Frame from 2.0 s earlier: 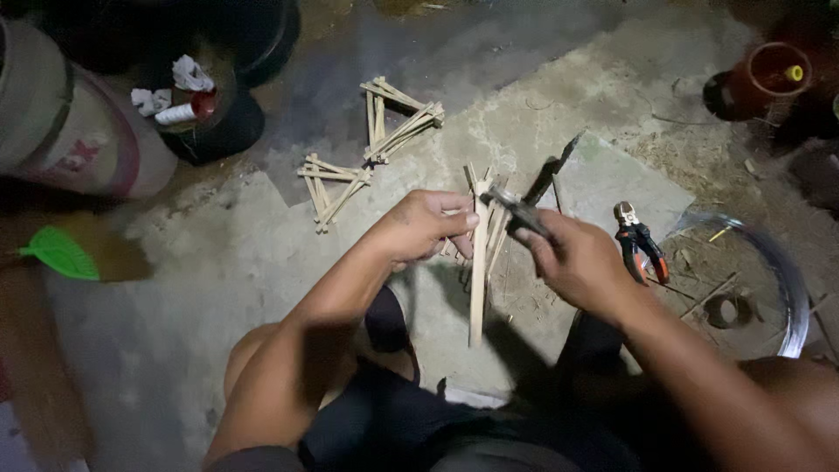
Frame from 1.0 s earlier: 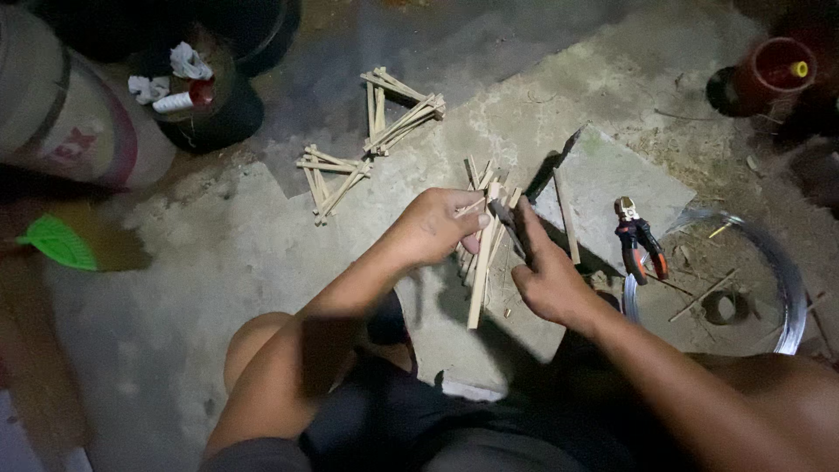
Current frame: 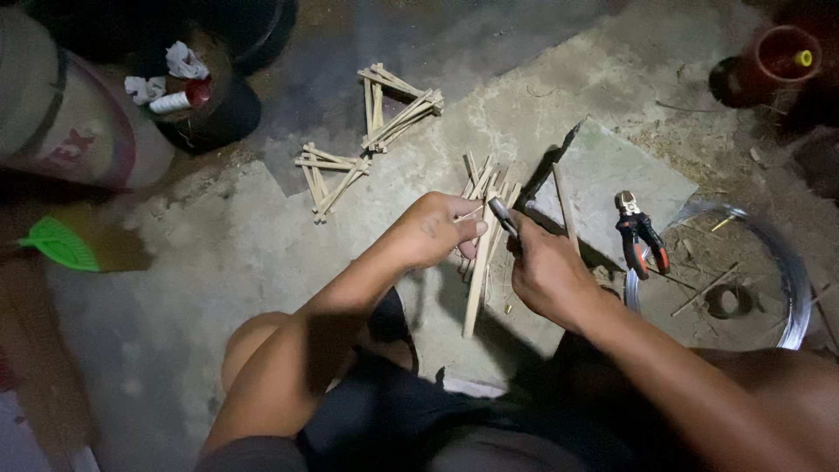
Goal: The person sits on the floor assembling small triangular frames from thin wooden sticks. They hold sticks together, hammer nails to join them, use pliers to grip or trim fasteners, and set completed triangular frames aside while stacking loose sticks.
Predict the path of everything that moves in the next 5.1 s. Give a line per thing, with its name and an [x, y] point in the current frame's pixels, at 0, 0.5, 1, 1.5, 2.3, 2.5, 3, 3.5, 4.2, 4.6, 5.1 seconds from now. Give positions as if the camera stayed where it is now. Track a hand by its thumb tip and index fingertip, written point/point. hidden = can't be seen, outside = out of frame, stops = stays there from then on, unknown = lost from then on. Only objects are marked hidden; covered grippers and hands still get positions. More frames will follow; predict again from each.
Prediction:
gray metal slip-joint pliers: [507, 223] [517, 219] [509, 223] [511, 220] [611, 201] [614, 212] stops
joined pair of flat wooden sticks: [478, 265] [481, 261] [481, 271] [483, 267] [448, 175] [455, 179] [444, 163] [435, 214] [416, 251] stops
single flat wooden stick: [565, 207] [565, 207] [565, 207] [565, 207] [565, 207] [575, 188] [554, 132] [483, 181] [462, 196] stops
left hand: [479, 227]/[487, 227] [483, 220]/[493, 218] [483, 229]/[487, 234] [486, 225]/[491, 230] [407, 138]/[422, 148] [413, 142]/[418, 151] [390, 155]/[398, 144] [427, 180]/[443, 174] [448, 171]/[446, 183] [437, 160]/[438, 164] [434, 160]/[430, 129]
right hand: [525, 262]/[513, 213] [534, 264]/[512, 216] [520, 264]/[519, 241] [522, 255]/[519, 225] [596, 210]/[617, 193] [568, 231]/[577, 224] [546, 187]/[537, 194] [519, 229]/[516, 233] [502, 244]/[498, 245] [516, 242]/[501, 238] [512, 249]/[502, 233]

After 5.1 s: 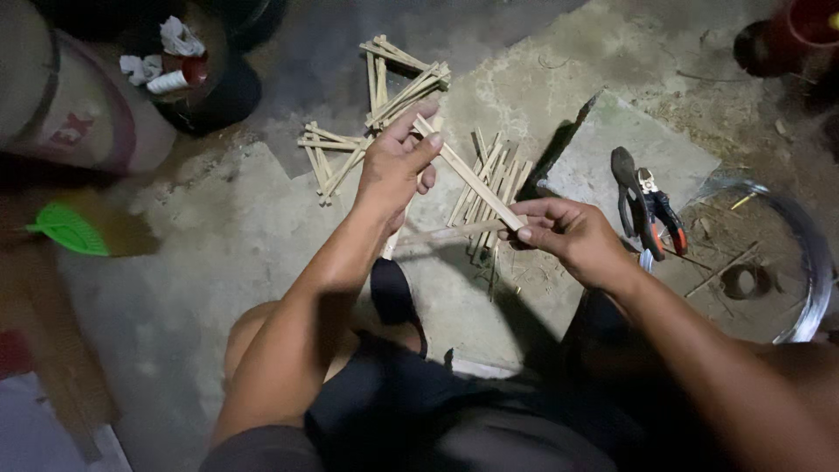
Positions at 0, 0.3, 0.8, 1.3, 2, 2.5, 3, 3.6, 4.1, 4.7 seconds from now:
joined pair of flat wooden sticks: [425, 229] [423, 231] [421, 230] [428, 232] [429, 232] [428, 231] [423, 211] [426, 224] [440, 235] [452, 233]
single flat wooden stick: [471, 176] [469, 176] [467, 178] [477, 177] [478, 176] [477, 176] [474, 174] [478, 187] [505, 216] [494, 227]
left hand: [442, 138]/[436, 104] [441, 139]/[434, 104] [429, 126]/[424, 112] [450, 141]/[452, 152] [445, 138]/[448, 155] [446, 137]/[449, 150] [446, 136]/[441, 164] [444, 131]/[437, 159] [477, 163]/[465, 182] [482, 200]/[471, 192]
right hand: [523, 231]/[512, 214] [522, 235]/[511, 214] [519, 238]/[510, 214] [527, 231]/[518, 213] [526, 232]/[519, 217] [523, 234]/[515, 218] [514, 239]/[509, 222] [732, 152]/[718, 134] outside [646, 261]/[636, 236]

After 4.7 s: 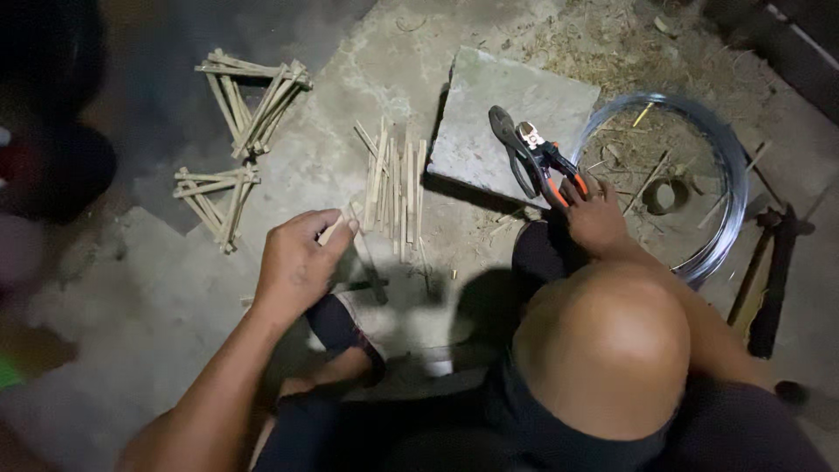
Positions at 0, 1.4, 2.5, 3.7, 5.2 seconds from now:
joined pair of flat wooden sticks: [334, 269] [335, 329] [334, 343] [342, 338] [347, 343]
single flat wooden stick: [366, 256] [385, 302] [377, 308] [383, 305] [387, 310]
short piece of thin wire: hidden [396, 209] [372, 237] [387, 232] [388, 246]
left hand: [352, 225]/[344, 214] [352, 237]/[353, 252] [355, 252]/[360, 260] [364, 250]/[367, 261] [371, 254]/[373, 261]
right hand: [565, 209]/[550, 186] [431, 214]/[428, 215] [391, 233]/[415, 261] [405, 229]/[402, 243] [397, 249]/[406, 265]

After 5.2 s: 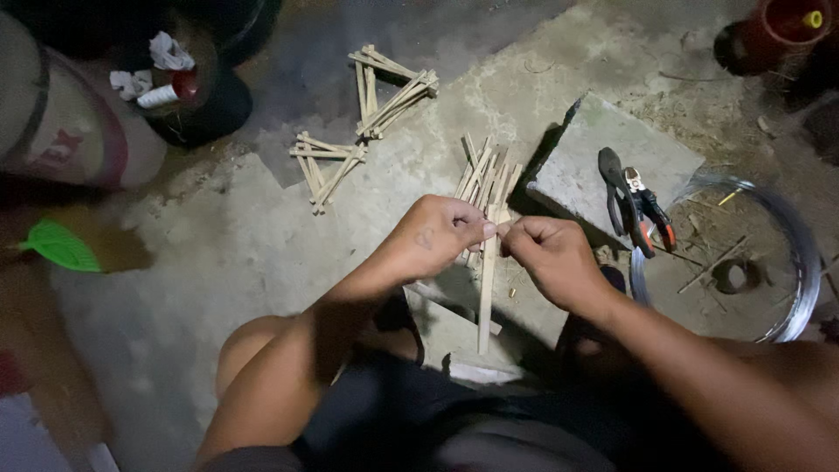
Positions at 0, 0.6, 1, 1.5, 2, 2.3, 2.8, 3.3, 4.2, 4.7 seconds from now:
joined pair of flat wooden sticks: [443, 300] [442, 303] [446, 299] [443, 304] [439, 316] [437, 293] [441, 311] stops
single flat wooden stick: [486, 282] [485, 286] [487, 280] [488, 289] [480, 315] [470, 286] [479, 298] [485, 313] [478, 308] [486, 302]
short piece of thin wire: [499, 229] [496, 229] [500, 228] [503, 229] [505, 235] [506, 238] [508, 244] [508, 254] [504, 245] [502, 240]
left hand: [492, 228]/[483, 238] [490, 231]/[482, 240] [494, 227]/[479, 242] [491, 231]/[478, 250] [503, 269]/[494, 274] [491, 243]/[480, 246] [496, 244]/[483, 252] [497, 246]/[488, 262] [489, 250]/[480, 264] [497, 244]/[493, 251]
right hand: [504, 235]/[504, 253] [503, 232]/[516, 254] [508, 233]/[509, 252] [513, 237]/[507, 247] [504, 241]/[506, 230] [510, 243]/[517, 236] [531, 259]/[519, 253] [521, 269]/[519, 271] [508, 244]/[505, 239] [522, 251]/[517, 250]

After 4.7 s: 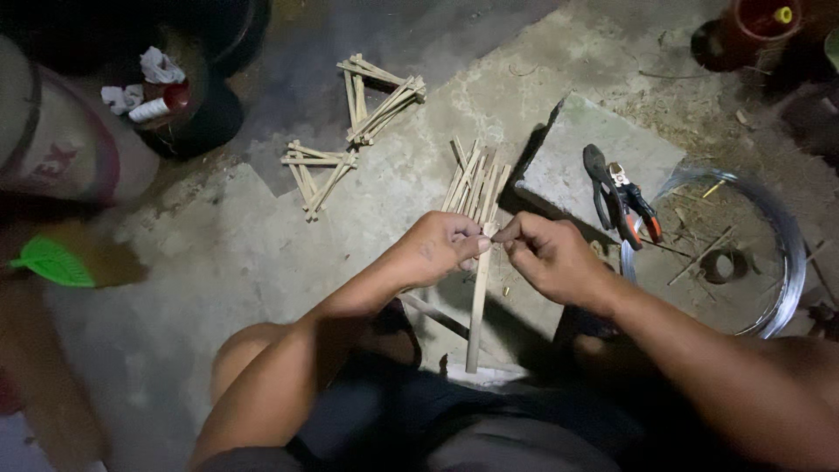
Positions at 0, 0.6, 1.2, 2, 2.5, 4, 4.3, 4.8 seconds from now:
joined pair of flat wooden sticks: [437, 315] [382, 272] [444, 304] [440, 309] [427, 315] [383, 270] [377, 275] [401, 278]
single flat wooden stick: [478, 299] [473, 273] [482, 285] [477, 297] [472, 305] [480, 257] [461, 286] [448, 266]
short piece of thin wire: [492, 237] [485, 220] [493, 224] [491, 234] hidden [493, 222] [483, 235] hidden
left hand: [487, 242]/[484, 249] [482, 230]/[478, 228] [486, 230]/[478, 238] [486, 238]/[476, 251] [479, 251]/[480, 258] [478, 242]/[481, 211] [471, 247]/[469, 244] [459, 226]/[454, 226]
right hand: [511, 247]/[507, 247] [508, 230]/[501, 219] [498, 234]/[493, 210] [500, 242]/[485, 220] [508, 253]/[487, 245] [499, 224]/[508, 233] [503, 252]/[506, 245] [529, 192]/[536, 172]

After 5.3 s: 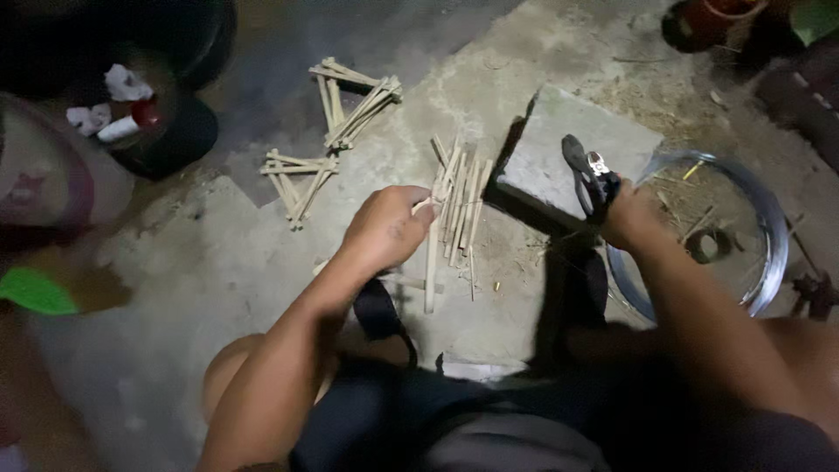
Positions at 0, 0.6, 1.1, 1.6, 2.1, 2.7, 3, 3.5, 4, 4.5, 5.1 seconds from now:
orange and black cutting pliers: [608, 186] [539, 202] [471, 234] [478, 225] [478, 223] [475, 222] [474, 221] [470, 220] [456, 204] [456, 199] [460, 197]
joined pair of flat wooden sticks: [393, 278] [333, 254] [348, 265] [359, 263] [358, 249] [358, 242] [358, 241] [358, 240] [359, 230] stops
left hand: [435, 208]/[432, 199] [419, 180]/[413, 173] [436, 190]/[430, 173] [446, 189]/[442, 176] [447, 189]/[442, 165] [448, 189]/[442, 162] [447, 188]/[441, 162] [449, 185]/[441, 162] [443, 169]/[433, 146] stops
right hand: [585, 219]/[623, 172] [530, 234]/[516, 214] [472, 267]/[471, 200] [470, 261]/[463, 220] [471, 256]/[466, 234] [473, 257]/[468, 241] [471, 256]/[463, 241] [466, 253]/[460, 243] [445, 234]/[440, 229] [444, 230]/[442, 222] [452, 231]/[450, 227]

